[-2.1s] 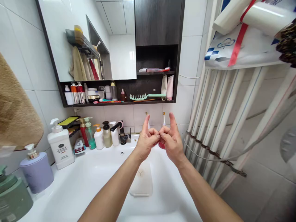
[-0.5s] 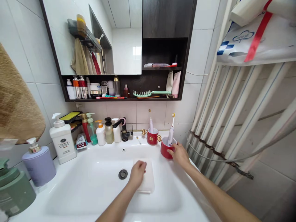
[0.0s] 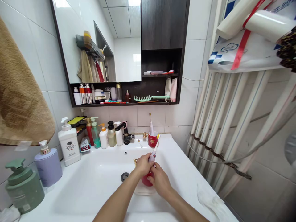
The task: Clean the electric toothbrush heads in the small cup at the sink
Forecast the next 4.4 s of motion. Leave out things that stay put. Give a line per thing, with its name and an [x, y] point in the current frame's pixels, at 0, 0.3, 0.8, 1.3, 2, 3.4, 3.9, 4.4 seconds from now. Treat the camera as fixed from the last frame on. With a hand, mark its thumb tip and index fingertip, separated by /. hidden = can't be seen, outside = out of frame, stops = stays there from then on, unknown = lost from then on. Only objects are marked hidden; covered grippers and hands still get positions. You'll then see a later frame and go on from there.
red cup with gold handle: [148, 179] [145, 173] [144, 169] stops
Hello Kitty electric toothbrush: [153, 143] [139, 148] [136, 177] [131, 194] [140, 202] hidden [125, 174] [140, 196]
yellow-bristled toothbrush head: [151, 126] [136, 129] [132, 139] [136, 149] [147, 160] [136, 140] [136, 143] [136, 143]
gray-bristled toothbrush head: [140, 143] [140, 143] [140, 143] [140, 143] [140, 143] hidden [144, 149] [150, 157]
right hand: [152, 177]/[147, 172] [150, 178]/[147, 175] [143, 175]/[139, 169] [148, 174]/[147, 188] [148, 166]/[145, 171] [137, 142]/[138, 141] [144, 148]/[144, 150] [149, 161]/[150, 167]

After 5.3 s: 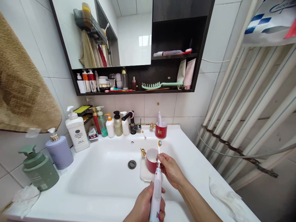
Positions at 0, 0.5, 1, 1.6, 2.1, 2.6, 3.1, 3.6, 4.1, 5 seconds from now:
Hello Kitty electric toothbrush: [156, 196] [156, 196] [154, 195] [153, 198] [152, 201] [148, 202] [151, 199] [153, 198] [152, 199] [153, 160]
gray-bristled toothbrush head: [159, 147] [160, 148] [158, 150] [155, 150] [155, 150] [151, 151] [153, 149] [154, 146] [152, 147] [163, 127]
left hand: [149, 178]/[164, 191] [149, 178]/[163, 190] [150, 178]/[161, 187] [148, 179]/[160, 188] [149, 180]/[159, 188] [146, 177]/[158, 188] [148, 177]/[160, 187] [147, 180]/[160, 191] [145, 181]/[161, 193] [150, 160]/[155, 164]
right hand: [158, 155]/[159, 161] [158, 155]/[158, 162] [159, 155]/[155, 163] [155, 157]/[155, 167] [155, 158]/[155, 169] [153, 159]/[151, 169] [155, 158]/[152, 166] [155, 155]/[153, 164] [156, 156]/[152, 165] [157, 150]/[156, 148]

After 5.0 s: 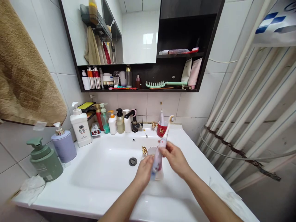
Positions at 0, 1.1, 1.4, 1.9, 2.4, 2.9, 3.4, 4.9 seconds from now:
red cup with gold handle: [155, 161] [183, 137] [182, 133] stops
red cup with gold handle and emblem: [162, 129] [162, 129] [162, 129] [166, 134] [162, 165] [157, 159] stops
Hello Kitty electric toothbrush: [159, 155] [184, 127] [182, 122] stops
pink and blue electric toothbrush: [162, 118] [162, 118] [162, 118] [165, 123] [155, 145] [164, 160] [162, 182] hidden
gray-bristled toothbrush head: [170, 124] [190, 110] [185, 108] stops
tan-bristled toothbrush head: [161, 106] [161, 106] [161, 106] [165, 109] [153, 128] [168, 121] [169, 138] [152, 129]
left hand: [152, 157]/[157, 161] [184, 135]/[183, 133] [182, 129]/[182, 127] [166, 135]/[167, 133] [161, 166]/[164, 162] [155, 159]/[162, 162] [159, 177]/[166, 187] unknown
right hand: [160, 147]/[159, 145] [185, 122]/[183, 123] [182, 119]/[180, 121] [180, 120]/[180, 118] [155, 145]/[154, 144] [166, 141]/[162, 139] [168, 148]/[164, 150] [153, 131]/[152, 131]

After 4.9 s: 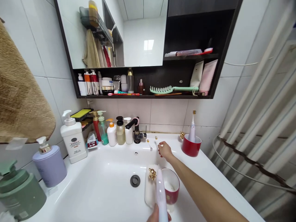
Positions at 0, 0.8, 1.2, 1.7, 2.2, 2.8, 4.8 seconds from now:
yellow-bristled toothbrush head: [149, 144] [152, 144] [184, 162] [185, 160] [182, 162] stops
right hand: [158, 144]/[158, 144] [150, 149]/[150, 153] [183, 168]/[183, 174] [183, 172]/[186, 182] [181, 175]/[178, 185] [180, 178]/[177, 190] [192, 177]/[180, 170]

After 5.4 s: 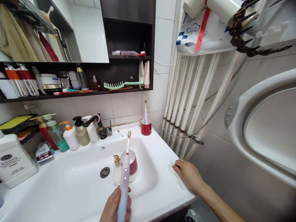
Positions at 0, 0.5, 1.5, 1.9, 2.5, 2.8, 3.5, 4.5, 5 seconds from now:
red cup with gold handle and emblem: [130, 162] [130, 162] [130, 162] [130, 162] [130, 162] [130, 162] [130, 162] [131, 156] [132, 132]
pink and blue electric toothbrush: [124, 187] [124, 188] hidden hidden hidden [127, 184] [122, 187] [128, 143] [130, 119]
yellow-bristled toothbrush head: [129, 139] [129, 139] hidden hidden hidden [131, 140] [122, 140] [125, 122] [129, 105]
white wipe: [178, 173] [176, 165] [153, 150] [157, 144] [170, 166] [178, 165] stops
right hand: [175, 164]/[176, 170] [175, 163]/[172, 165] [160, 152]/[153, 151] [161, 148]/[156, 149] [168, 163]/[168, 167] [139, 147]/[132, 148] [121, 160]/[119, 165] [128, 142]/[126, 143] [130, 121]/[129, 121]

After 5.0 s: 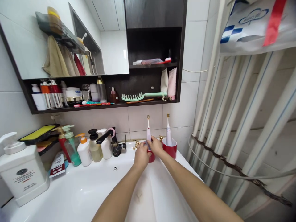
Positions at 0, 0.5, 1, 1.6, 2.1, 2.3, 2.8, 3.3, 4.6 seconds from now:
red cup with gold handle: [170, 148] [170, 148] [170, 148] [170, 148] [170, 148] [168, 150] [166, 178] [141, 209] outside
Hello Kitty electric toothbrush: [169, 136] [169, 136] [169, 136] [169, 136] [169, 136] [168, 136] [167, 158] [134, 184] outside
gray-bristled toothbrush head: [168, 119] [168, 119] [168, 119] [168, 119] [168, 119] [168, 119] [166, 132] [129, 148] [145, 190]
left hand: [149, 154]/[150, 149] [148, 149]/[149, 143] [150, 156]/[139, 139] [131, 157]/[151, 175] [136, 209]/outside unknown
right hand: [148, 140]/[147, 139] [150, 136]/[151, 131] [155, 157]/[159, 138] [169, 161]/[155, 165] [163, 149]/[164, 150] [170, 149]/[170, 144] [170, 184]/[169, 179] outside/[145, 218] [144, 219]/outside

